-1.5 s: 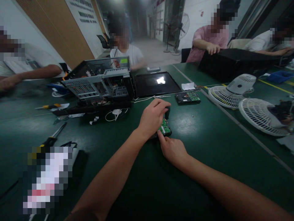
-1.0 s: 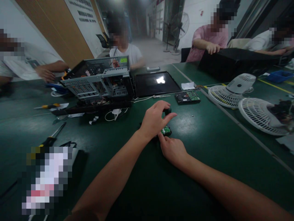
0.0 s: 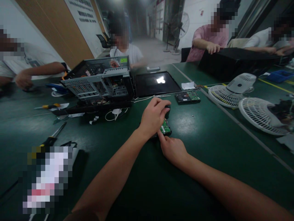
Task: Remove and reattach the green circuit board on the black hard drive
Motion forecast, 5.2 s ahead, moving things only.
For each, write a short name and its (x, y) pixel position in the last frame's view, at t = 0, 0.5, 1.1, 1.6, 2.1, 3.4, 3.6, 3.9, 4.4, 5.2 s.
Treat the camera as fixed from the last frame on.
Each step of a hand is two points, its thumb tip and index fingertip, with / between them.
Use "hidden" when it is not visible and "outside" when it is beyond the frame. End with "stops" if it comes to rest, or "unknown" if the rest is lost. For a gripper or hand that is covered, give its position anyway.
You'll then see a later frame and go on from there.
left hand: (167, 108)/(171, 104) (174, 113)/(170, 107) (167, 108)/(171, 104) (171, 110)/(173, 106) (175, 114)/(171, 109) (168, 108)/(174, 105) (172, 111)/(172, 105) (174, 112)/(170, 105) (170, 109)/(173, 105) (171, 110)/(169, 107)

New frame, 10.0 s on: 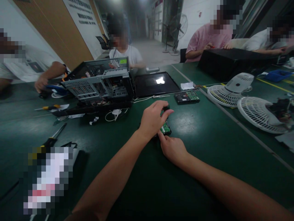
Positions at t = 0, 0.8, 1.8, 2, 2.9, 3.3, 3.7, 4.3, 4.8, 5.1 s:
left hand: (172, 111)/(169, 106) (168, 108)/(170, 105) (168, 110)/(170, 106) (168, 110)/(170, 105) (167, 109)/(171, 105) (166, 108)/(172, 105) (168, 110)/(171, 105) (169, 111)/(171, 106) (172, 112)/(169, 102) (172, 112)/(170, 104)

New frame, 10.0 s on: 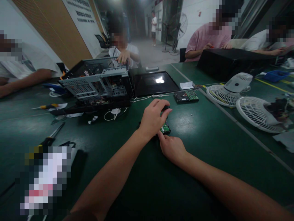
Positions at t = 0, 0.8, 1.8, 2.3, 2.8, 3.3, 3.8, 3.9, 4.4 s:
left hand: (170, 109)/(170, 106) (171, 110)/(172, 106) (169, 109)/(170, 108) (171, 110)/(168, 107) (172, 110)/(172, 106) (170, 109)/(172, 107) (171, 110)/(170, 106) (169, 109)/(170, 105) (174, 113)/(170, 106)

